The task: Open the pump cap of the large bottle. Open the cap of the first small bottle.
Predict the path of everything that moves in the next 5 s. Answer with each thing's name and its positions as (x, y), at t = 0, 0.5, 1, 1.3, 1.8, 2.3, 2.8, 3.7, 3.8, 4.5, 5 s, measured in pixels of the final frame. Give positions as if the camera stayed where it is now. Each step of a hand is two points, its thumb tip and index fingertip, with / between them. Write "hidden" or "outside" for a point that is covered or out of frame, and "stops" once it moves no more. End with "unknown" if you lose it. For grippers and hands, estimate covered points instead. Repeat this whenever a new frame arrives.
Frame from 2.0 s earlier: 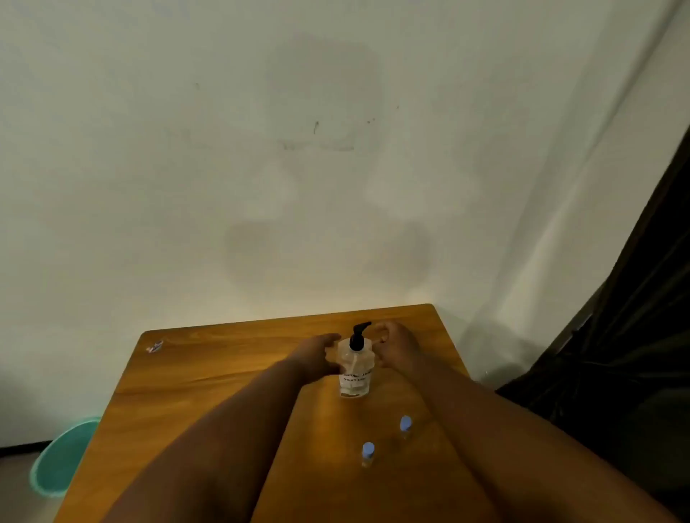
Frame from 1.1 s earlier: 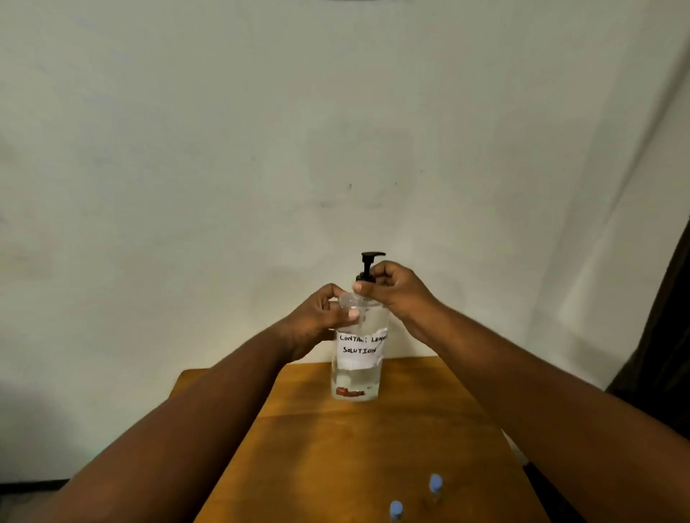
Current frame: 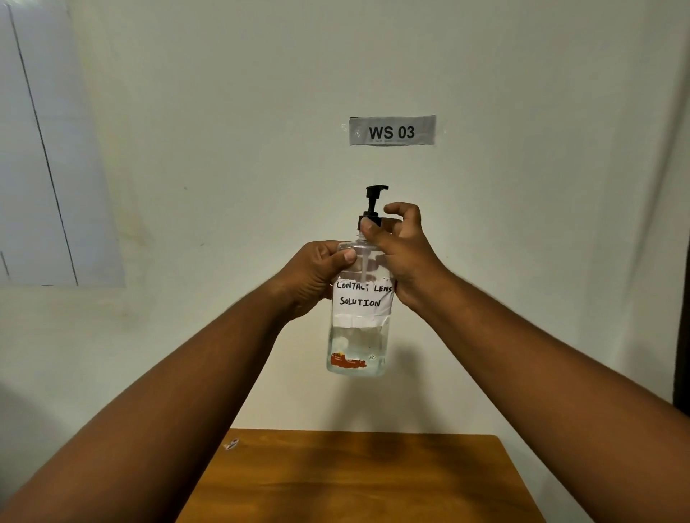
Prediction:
large clear labeled bottle: (360, 307) (352, 305) (343, 315) (340, 311) (339, 322) (333, 328) (332, 370) (334, 459) (335, 461) stops
black pump cap with tube: (370, 217) (351, 216) (350, 229) (343, 227) (350, 230) (401, 196) (420, 293) (403, 463) (403, 468) (395, 465) (388, 499)
small blue cap: outside outside outside outside outside outside outside outside outside outside (405, 494)
left hand: (363, 253)/(367, 263) (351, 254)/(358, 262) (349, 263)/(352, 269) (343, 263)/(348, 262) (344, 278)/(348, 273) (333, 302)/(336, 289) (330, 358)/(325, 338) (327, 460)/(329, 433) (328, 464)/(329, 437) (327, 501)/(304, 491) outside
right hand: (361, 224)/(380, 210) (346, 225)/(352, 216) (357, 222)/(361, 213) (354, 227)/(360, 212) (341, 235)/(342, 226) (401, 199)/(403, 189) (426, 290)/(431, 288) (418, 483)/(439, 489) (418, 486)/(438, 493) (411, 492)/(420, 496) outside

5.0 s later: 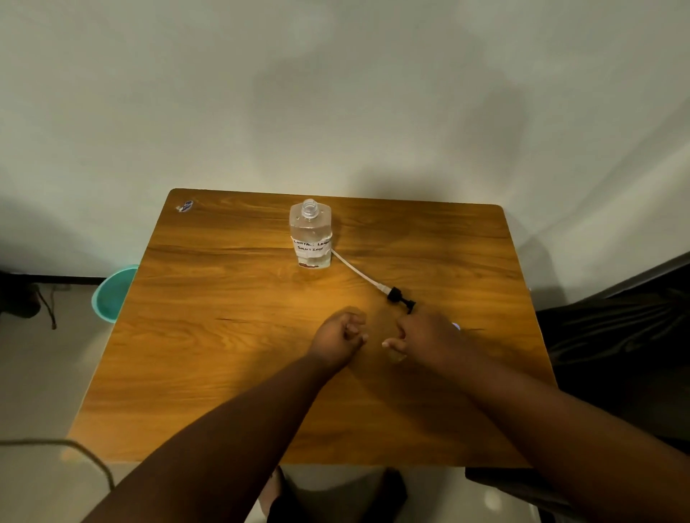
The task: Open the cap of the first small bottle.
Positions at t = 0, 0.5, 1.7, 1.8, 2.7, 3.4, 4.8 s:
small clear bottle: (396, 354) (371, 201) hidden hidden hidden hidden (255, 203)
small blue cap: (397, 284) (382, 180) hidden hidden hidden hidden (339, 166)
left hand: (366, 337)/(364, 323) (360, 221)/(354, 198) unknown
right hand: (383, 343)/(402, 334) (360, 148)/(377, 162) unknown

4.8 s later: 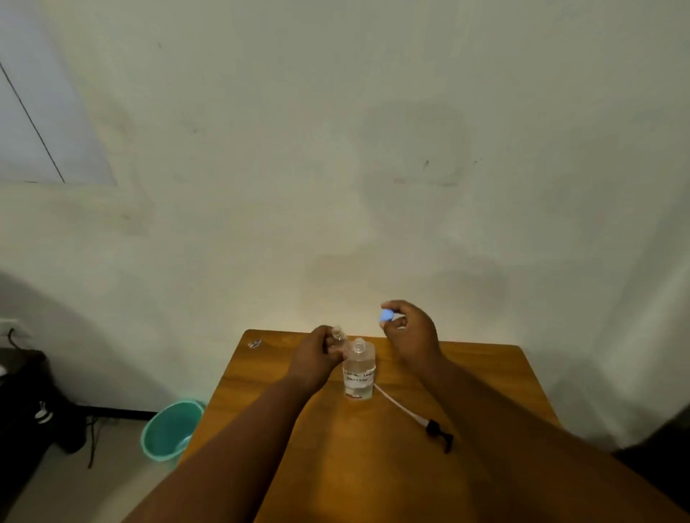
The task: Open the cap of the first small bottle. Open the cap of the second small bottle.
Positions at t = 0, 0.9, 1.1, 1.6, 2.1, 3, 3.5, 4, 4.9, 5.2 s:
small clear bottle: (337, 339) (339, 434) stops
small blue cap: (386, 316) (383, 446) stops
small clear bottle: hidden (480, 470) (480, 470) (544, 521) (441, 368) (408, 248) (398, 238) (382, 221) (363, 291) (362, 338)
small blue cap: hidden (491, 463) (491, 463) outside (447, 350) (413, 217) (408, 206) (397, 186) (375, 268) (363, 317)
left hand: (347, 356)/(342, 341) (340, 449)/(340, 420) (344, 440)/(322, 404) (346, 425)/(324, 397) (386, 360)/(393, 373) (405, 258)/(398, 241) (380, 238)/(403, 235) (364, 226)/(389, 225) (359, 305)/(364, 303) (362, 346)/(366, 338)
right hand: (384, 323)/(384, 308) (386, 450)/(390, 443) (433, 449)/(443, 433) (500, 496)/(512, 483) (427, 367)/(422, 358) (386, 194)/(417, 210) (382, 183)/(414, 205) (391, 190)/(376, 180) (377, 282)/(365, 267) (368, 323)/(351, 318)

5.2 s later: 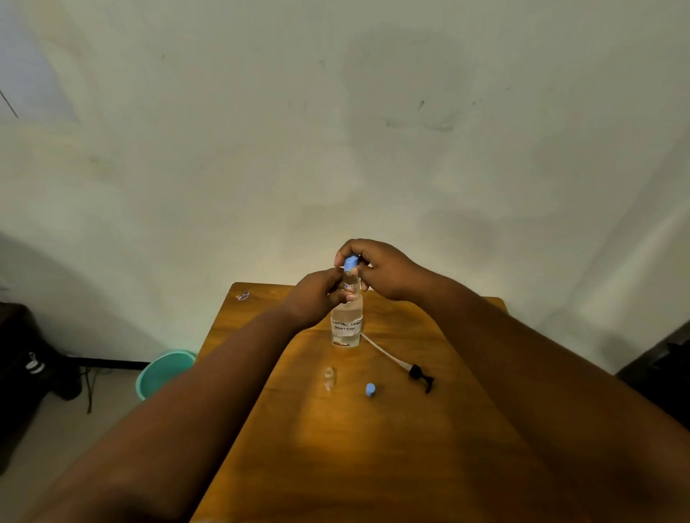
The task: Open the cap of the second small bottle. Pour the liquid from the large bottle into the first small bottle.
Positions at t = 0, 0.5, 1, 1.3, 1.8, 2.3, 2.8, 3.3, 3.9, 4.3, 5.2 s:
large clear labeled bottle: (346, 320) (346, 320) (346, 320) (346, 320) (346, 320) (344, 317) (376, 164) outside (479, 1) (476, 9) outside
small clear bottle: (329, 378) (329, 378) (329, 378) (329, 378) (329, 378) (331, 354) (342, 182) (398, 19) (397, 46) (391, 60) (385, 33)
small clear bottle: (350, 286) (323, 299) (305, 369) stops
small blue cap: (351, 263) (380, 264) (407, 398) stops
left hand: (350, 294)/(354, 287) (328, 314)/(324, 298) (307, 383)/(305, 370) (313, 386)/(303, 363) (334, 379)/(327, 360) (337, 358)/(332, 348) (349, 172)/(344, 146) (395, 10)/outside (391, 20)/outside (382, 26)/outside outside
right hand: (357, 271)/(339, 266) (374, 282)/(372, 267) (404, 400)/(402, 391) (409, 406)/(409, 390) (359, 319)/(378, 287) (335, 319)/(344, 296) (351, 177)/(358, 112) (411, 41)/outside (432, 60)/outside (433, 61)/outside (441, 37)/outside

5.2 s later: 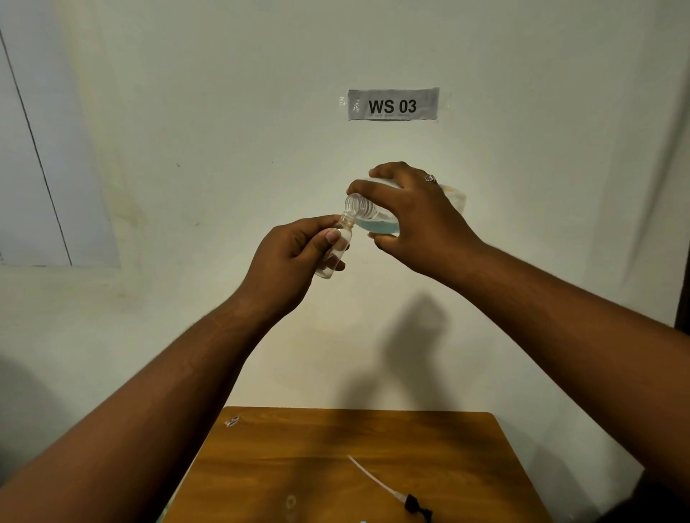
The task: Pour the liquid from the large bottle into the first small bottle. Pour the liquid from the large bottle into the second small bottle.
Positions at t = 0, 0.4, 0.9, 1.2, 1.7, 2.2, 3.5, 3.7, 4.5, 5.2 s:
large clear labeled bottle: (404, 208) (405, 207) (404, 203) (402, 201) (401, 195) (401, 195) (382, 244) (392, 287) (411, 417) (409, 423)
small clear bottle: (334, 248) (333, 251) (334, 249) (334, 248) (335, 247) (335, 248) (345, 267) (348, 304) (338, 452) (339, 460)
left hand: (330, 228)/(349, 219) (329, 229)/(348, 222) (329, 230)/(346, 223) (330, 230)/(345, 223) (330, 229)/(346, 221) (330, 229)/(346, 223) (344, 257)/(350, 247) (349, 306)/(350, 291) (335, 458)/(337, 448) (337, 464)/(339, 452)
right hand: (373, 235)/(355, 188) (375, 234)/(353, 196) (377, 231)/(353, 196) (378, 228)/(353, 194) (379, 225)/(353, 193) (378, 224)/(352, 194) (369, 263)/(358, 223) (375, 300)/(375, 258) (405, 412)/(413, 393) (404, 418)/(412, 400)

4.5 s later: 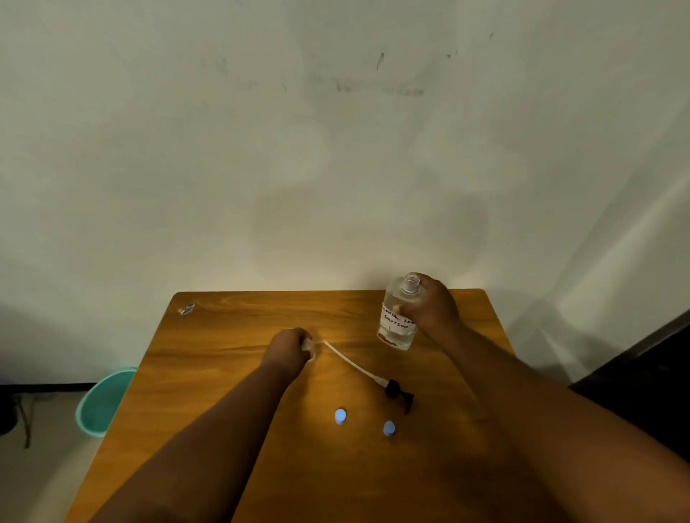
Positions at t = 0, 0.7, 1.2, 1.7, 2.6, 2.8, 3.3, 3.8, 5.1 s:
large clear labeled bottle: (400, 314) (394, 313) (394, 313) (392, 314) (366, 89) outside hidden hidden hidden
small clear bottle: (257, 406) (257, 406) (257, 406) (263, 396) (206, 138) hidden hidden hidden hidden
left hand: (307, 355)/(309, 342) (311, 355)/(313, 342) (253, 348)/(253, 343) (266, 389)/(266, 378) (202, 63)/(251, 51) unknown
right hand: (393, 308)/(404, 284) (389, 308)/(400, 287) (382, 316)/(424, 275) (384, 314)/(404, 286) (328, 82)/outside outside unknown

